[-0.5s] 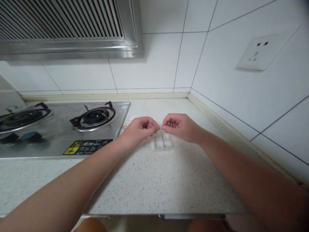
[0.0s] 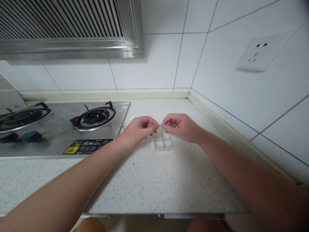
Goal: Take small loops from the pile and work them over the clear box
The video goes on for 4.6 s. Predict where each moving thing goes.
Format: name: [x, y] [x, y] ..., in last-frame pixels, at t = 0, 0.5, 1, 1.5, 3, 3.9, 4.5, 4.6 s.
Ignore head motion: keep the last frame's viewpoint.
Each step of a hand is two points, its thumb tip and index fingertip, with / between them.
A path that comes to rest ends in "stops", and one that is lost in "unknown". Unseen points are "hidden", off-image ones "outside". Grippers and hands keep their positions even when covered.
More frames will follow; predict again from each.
small pale green loop: [160, 126] [160, 125] [160, 133] [158, 142] hidden hidden hidden hidden
small pale pink loop: hidden hidden hidden hidden [131, 126] [159, 129] stops
left hand: [159, 126]/[158, 127] [159, 126]/[158, 127] [152, 127]/[152, 127] [151, 130]/[151, 132] [129, 125]/[128, 125] [158, 128]/[158, 128] stops
right hand: [163, 128]/[163, 128] [163, 127]/[163, 127] [163, 134]/[162, 134] [163, 143]/[159, 143] [168, 132]/[165, 132] [162, 129]/[164, 129] stops

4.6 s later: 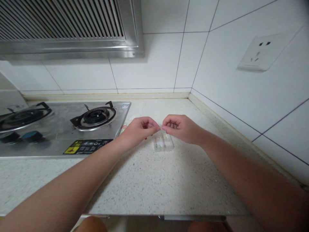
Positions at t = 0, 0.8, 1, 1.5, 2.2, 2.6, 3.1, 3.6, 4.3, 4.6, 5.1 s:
left hand: [161, 128]/[158, 129] [159, 129]/[159, 130] [157, 128]/[158, 128] [160, 128]/[159, 129] [160, 127]/[158, 125] [158, 131]/[157, 122] [160, 131]/[157, 129] [160, 129]/[159, 130] [158, 131]/[157, 131] stops
right hand: [163, 128]/[164, 130] [164, 129]/[163, 130] [164, 128]/[163, 130] [164, 128]/[165, 129] [163, 127]/[165, 129] [163, 127]/[163, 129] [162, 128]/[164, 130] [163, 128]/[162, 127] [163, 127]/[163, 127] [165, 125]/[165, 125] [166, 122]/[167, 123]

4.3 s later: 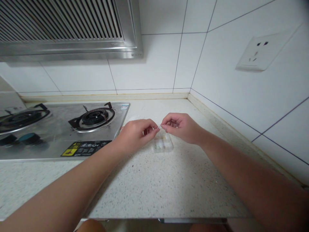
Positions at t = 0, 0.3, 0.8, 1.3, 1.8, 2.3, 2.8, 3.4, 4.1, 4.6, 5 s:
small pale pink loop: [160, 127] [161, 126] [162, 126] [161, 124] [162, 127] [167, 141] [165, 143] hidden hidden hidden hidden
small pale pink loop: hidden hidden hidden hidden hidden hidden hidden hidden hidden [133, 122] [152, 126]
left hand: [157, 131]/[156, 132] [156, 131]/[155, 132] [156, 131]/[156, 133] [155, 130]/[155, 130] [155, 131]/[156, 129] [142, 121]/[141, 121] [139, 121]/[137, 121] [134, 119]/[133, 120] [126, 127]/[122, 128] [133, 121]/[130, 123] [150, 124]/[149, 127]
right hand: [162, 127]/[162, 128] [164, 125]/[165, 126] [165, 122]/[166, 124] [165, 123]/[165, 124] [165, 127]/[164, 128] [172, 141]/[169, 142] [169, 141]/[166, 143] [169, 132]/[167, 134] [170, 133]/[169, 135] [169, 131]/[168, 133] [167, 131]/[164, 130]

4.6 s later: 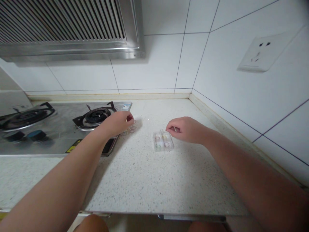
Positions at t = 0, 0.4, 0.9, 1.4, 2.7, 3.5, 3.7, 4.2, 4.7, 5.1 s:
small pale pink loop: [135, 121] [153, 126] [161, 126] [161, 126] [162, 129] [161, 128] [161, 128] [161, 126] stops
left hand: [134, 121]/[131, 122] [151, 124]/[150, 127] [158, 126]/[158, 128] [159, 126]/[159, 129] [161, 130]/[159, 131] [160, 129]/[160, 131] [160, 129]/[160, 130] [159, 126]/[159, 128] stops
right hand: [170, 131]/[168, 132] [168, 130]/[165, 130] [164, 129]/[163, 130] [164, 129]/[163, 129] [164, 131]/[168, 131] [165, 129]/[165, 130] stops

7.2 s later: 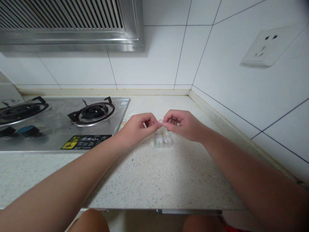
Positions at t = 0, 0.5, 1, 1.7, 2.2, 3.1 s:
left hand: [161, 125]/[157, 129] [162, 126]/[157, 129] [162, 126]/[158, 128] [159, 117]/[160, 128] [162, 122]/[159, 129] [162, 122]/[158, 128]
right hand: [164, 125]/[165, 126] [163, 124]/[162, 125] [163, 124]/[165, 125] [164, 122]/[165, 121] [164, 124]/[164, 122] [164, 126]/[161, 119]

